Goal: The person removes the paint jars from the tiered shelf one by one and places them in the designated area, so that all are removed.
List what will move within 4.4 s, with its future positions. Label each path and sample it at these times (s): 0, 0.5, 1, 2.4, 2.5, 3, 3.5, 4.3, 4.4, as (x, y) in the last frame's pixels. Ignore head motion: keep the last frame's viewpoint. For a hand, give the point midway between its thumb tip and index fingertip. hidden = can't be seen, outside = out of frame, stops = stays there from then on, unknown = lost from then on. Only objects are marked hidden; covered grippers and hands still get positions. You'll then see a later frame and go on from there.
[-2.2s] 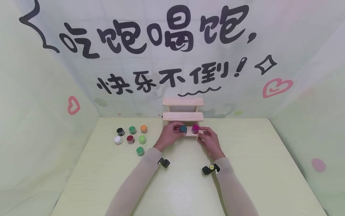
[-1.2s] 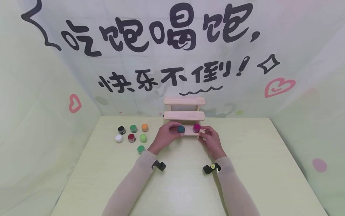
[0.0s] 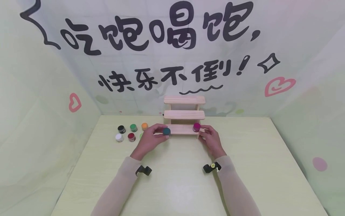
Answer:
dark teal paint jar: (167, 132) (157, 134) (150, 135) (131, 145) (131, 146) (130, 148) stops
left hand: (169, 132) (159, 134) (151, 136) (132, 145) (131, 146) (129, 148) (129, 147) (131, 137) (134, 136)

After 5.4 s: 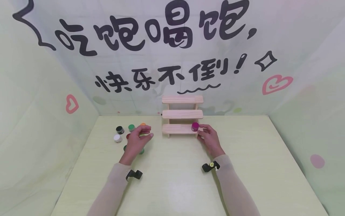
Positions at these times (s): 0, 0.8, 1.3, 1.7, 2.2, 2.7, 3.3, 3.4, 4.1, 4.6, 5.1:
magenta paint jar: (195, 127) (195, 127) (195, 127) (195, 127) (195, 126) (194, 126) (187, 128) (185, 128) (174, 127) (161, 127) (143, 128)
left hand: (152, 131) (171, 127) (183, 125) (190, 126) (198, 125) (197, 126) (189, 128) (188, 127) (177, 127) (163, 127) (143, 128)

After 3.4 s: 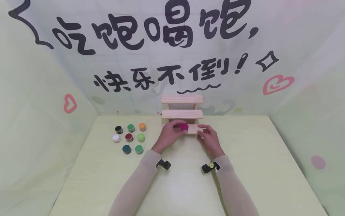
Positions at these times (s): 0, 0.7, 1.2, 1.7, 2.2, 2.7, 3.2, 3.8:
magenta paint jar: (184, 128) (174, 127) (160, 128) (142, 128) (124, 135) (116, 141) (113, 146) (113, 148)
left hand: (187, 128) (176, 127) (162, 127) (143, 129) (125, 134) (116, 139) (113, 145) (114, 148)

